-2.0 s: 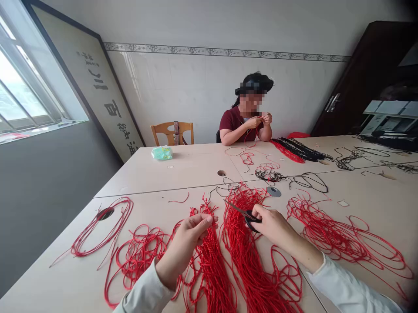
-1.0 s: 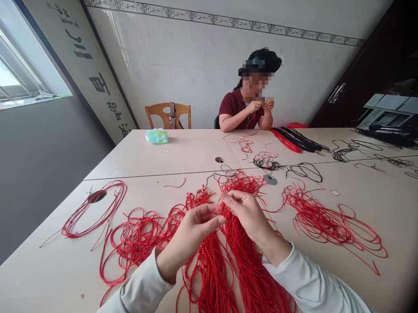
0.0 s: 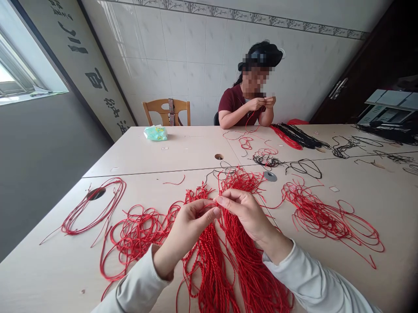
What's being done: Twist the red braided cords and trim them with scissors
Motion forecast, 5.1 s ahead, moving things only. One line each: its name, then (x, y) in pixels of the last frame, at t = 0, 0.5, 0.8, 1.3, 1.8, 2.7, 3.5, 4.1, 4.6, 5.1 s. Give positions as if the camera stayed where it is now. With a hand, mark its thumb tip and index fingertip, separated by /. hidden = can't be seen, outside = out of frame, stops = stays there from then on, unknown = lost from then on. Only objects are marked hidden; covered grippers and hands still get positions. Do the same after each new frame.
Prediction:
red braided cord: (216, 204) (216, 204) (217, 206) (216, 206) (216, 205) (209, 208) (207, 208) (213, 205) (216, 202) (202, 226)
left hand: (221, 210)/(222, 212) (219, 212)/(219, 215) (218, 213)/(218, 218) (219, 211)/(219, 211) (220, 210)/(220, 215) (212, 203)/(212, 205) (208, 200)/(210, 204) (221, 211)/(220, 219) (218, 208)/(223, 215) (205, 221)/(204, 228)
right hand: (217, 199)/(218, 206) (219, 198)/(216, 208) (219, 205)/(216, 208) (217, 206)/(217, 207) (218, 204)/(218, 208) (206, 213)/(208, 223) (206, 216)/(208, 227) (213, 202)/(214, 208) (216, 197)/(218, 201) (240, 208)/(243, 209)

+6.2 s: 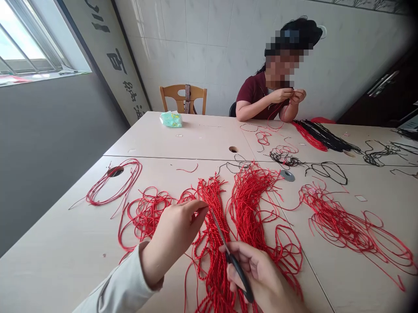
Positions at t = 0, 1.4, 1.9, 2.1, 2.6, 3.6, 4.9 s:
red braided cord: (208, 208) (208, 211) (212, 214) (212, 214) (211, 212) (212, 219) (211, 221)
left hand: (203, 210)/(207, 211) (208, 210)/(210, 203) (209, 214)/(214, 201) (209, 212)/(211, 203) (211, 212)/(209, 219) (212, 220)/(209, 229) (213, 224)/(209, 230)
right hand: (222, 267)/(219, 260) (229, 265)/(223, 254) (229, 260)/(222, 249) (230, 258)/(223, 246) (231, 263)/(222, 241) (232, 265)/(222, 240) (231, 265)/(222, 249)

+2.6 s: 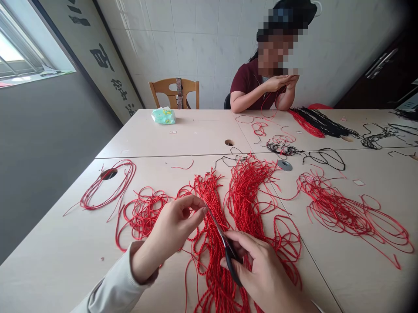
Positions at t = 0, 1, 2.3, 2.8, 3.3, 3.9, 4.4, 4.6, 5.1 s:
black-handled scissors: (226, 244) (225, 245) (226, 246) (226, 248) (225, 248) (234, 239) (219, 256) stops
red braided cord: (206, 209) (207, 215) (207, 217) (208, 224) (210, 225) (186, 240) (195, 226) (196, 232) (196, 235)
left hand: (206, 209)/(205, 216) (207, 217)/(205, 226) (209, 221)/(205, 227) (216, 225)/(213, 233) (215, 225)/(211, 235) (182, 237)/(182, 248) (195, 225)/(188, 222) (203, 232)/(191, 231) (205, 235)/(186, 232)
right hand: (229, 257)/(220, 236) (230, 259)/(220, 235) (229, 259)/(220, 244) (222, 263)/(221, 244) (224, 261)/(219, 242) (231, 252)/(228, 233) (219, 270)/(216, 243) (218, 272)/(214, 248) (218, 270)/(213, 249)

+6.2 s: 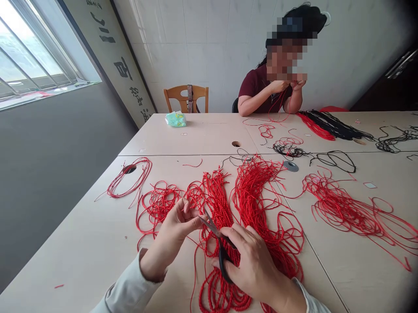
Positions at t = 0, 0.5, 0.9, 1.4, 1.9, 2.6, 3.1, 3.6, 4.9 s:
black-handled scissors: (219, 238) (283, 164) (270, 153) (262, 148) stops
red braided cord: (201, 218) (202, 215) (200, 212) (196, 209) (205, 188) (231, 169) (238, 173) (260, 177) (289, 177)
left hand: (205, 217)/(190, 214) (200, 214)/(191, 214) (199, 211)/(192, 211) (198, 207)/(191, 207) (213, 199)/(195, 204) (234, 172)/(234, 186) (239, 178)/(238, 196) (257, 193)/(256, 212) (293, 196)/(291, 219)
right hand: (225, 255)/(218, 238) (276, 170)/(289, 175) (273, 155)/(275, 152) (230, 168)/(228, 171) (205, 183)/(205, 186) (239, 150)/(237, 161) (241, 150)/(243, 164) (280, 131)/(277, 144) unknown

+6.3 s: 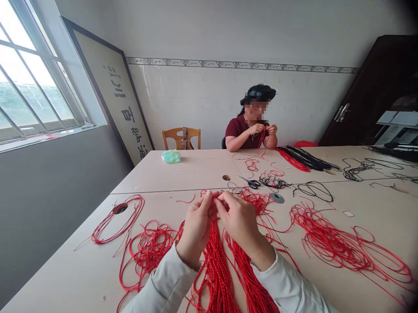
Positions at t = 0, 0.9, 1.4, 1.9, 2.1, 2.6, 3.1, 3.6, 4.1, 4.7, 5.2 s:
red braided cord: (214, 197) (201, 197) (190, 184) (223, 199) (223, 201) (223, 200) (219, 197) (226, 203) (227, 207) (234, 204) (193, 214)
left hand: (216, 192)/(224, 196) (200, 189)/(202, 198) (193, 182)/(196, 193) (227, 207)/(233, 213) (229, 206)/(233, 211) (224, 203)/(228, 205) (218, 201)/(219, 207) (231, 206)/(233, 210) (235, 213)/(233, 219) (235, 215)/(235, 229) (166, 251)/(172, 254)
right hand: (218, 199)/(217, 204) (204, 212)/(207, 224) (216, 212)/(216, 222) (224, 199)/(222, 203) (226, 198)/(225, 202) (230, 200)/(224, 201) (234, 195)/(231, 199) (226, 198)/(228, 205) (228, 200)/(229, 204) (236, 189)/(237, 195) (220, 178)/(219, 180)

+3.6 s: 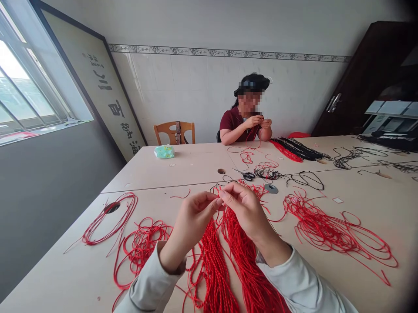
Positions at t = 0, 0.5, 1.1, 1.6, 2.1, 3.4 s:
red braided cord: (220, 197) (220, 202) (229, 198) (185, 211) (81, 223) (114, 191)
left hand: (225, 201)/(228, 204) (229, 207)/(228, 213) (230, 209)/(230, 223) (159, 250)/(166, 252) (70, 311)/(92, 289) outside
right hand: (220, 192)/(222, 199) (222, 195)/(223, 198) (230, 183)/(232, 189) (213, 172)/(212, 174) (90, 206)/(92, 215) (111, 192)/(114, 190)

